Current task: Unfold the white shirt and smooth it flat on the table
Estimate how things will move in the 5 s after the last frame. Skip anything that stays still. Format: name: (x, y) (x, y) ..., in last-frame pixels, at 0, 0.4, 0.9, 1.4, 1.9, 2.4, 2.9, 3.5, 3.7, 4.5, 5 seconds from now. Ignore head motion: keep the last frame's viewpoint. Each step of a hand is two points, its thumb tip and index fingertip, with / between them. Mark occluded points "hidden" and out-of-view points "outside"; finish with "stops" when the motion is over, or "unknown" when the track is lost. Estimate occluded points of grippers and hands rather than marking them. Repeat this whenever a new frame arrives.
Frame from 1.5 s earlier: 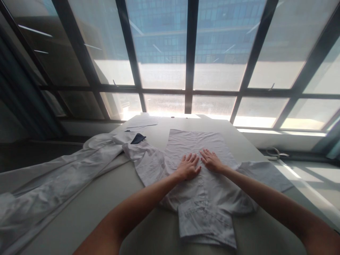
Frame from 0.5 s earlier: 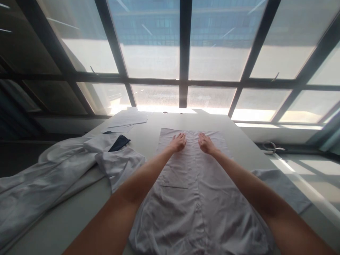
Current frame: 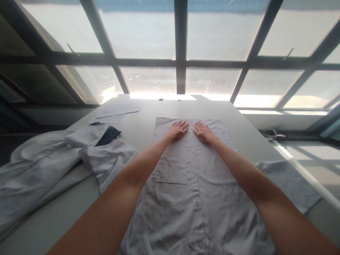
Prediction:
left hand: (188, 129)/(188, 124) (177, 122)/(176, 118) (175, 124)/(174, 120) (193, 144)/(195, 135) (177, 147)/(177, 140) (197, 168)/(196, 156) (195, 169)/(195, 158) stops
right hand: (194, 130)/(194, 124) (212, 124)/(213, 120) (208, 126)/(208, 121) (196, 134)/(195, 127) (217, 139)/(217, 134) (194, 158)/(193, 149) (213, 170)/(213, 158) (217, 168)/(218, 157) (221, 167)/(222, 157) (211, 175)/(210, 159) (214, 171)/(214, 159)

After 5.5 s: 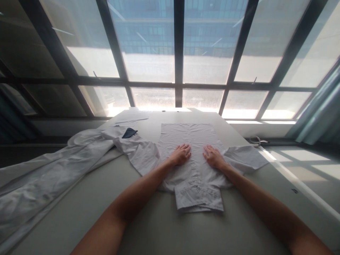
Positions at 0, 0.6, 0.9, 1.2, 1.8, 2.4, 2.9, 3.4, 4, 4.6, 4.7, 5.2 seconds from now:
right hand: (204, 153)/(204, 147) (204, 153)/(204, 147) (204, 153)/(204, 147) (208, 152)/(210, 147) (197, 158)/(196, 150) (203, 154)/(204, 148) (204, 154)/(206, 148) (205, 153)/(206, 148) (205, 153)/(206, 148) (206, 153)/(206, 148) (205, 153)/(206, 148) (208, 151)/(210, 147)

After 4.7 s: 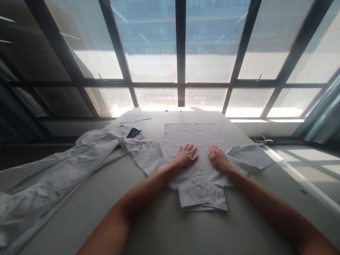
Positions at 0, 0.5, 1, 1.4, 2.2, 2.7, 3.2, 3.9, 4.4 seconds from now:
right hand: (209, 152)/(209, 147) (211, 151)/(214, 146) (202, 157)/(201, 149) (209, 151)/(210, 144) (214, 149)/(214, 143) unknown

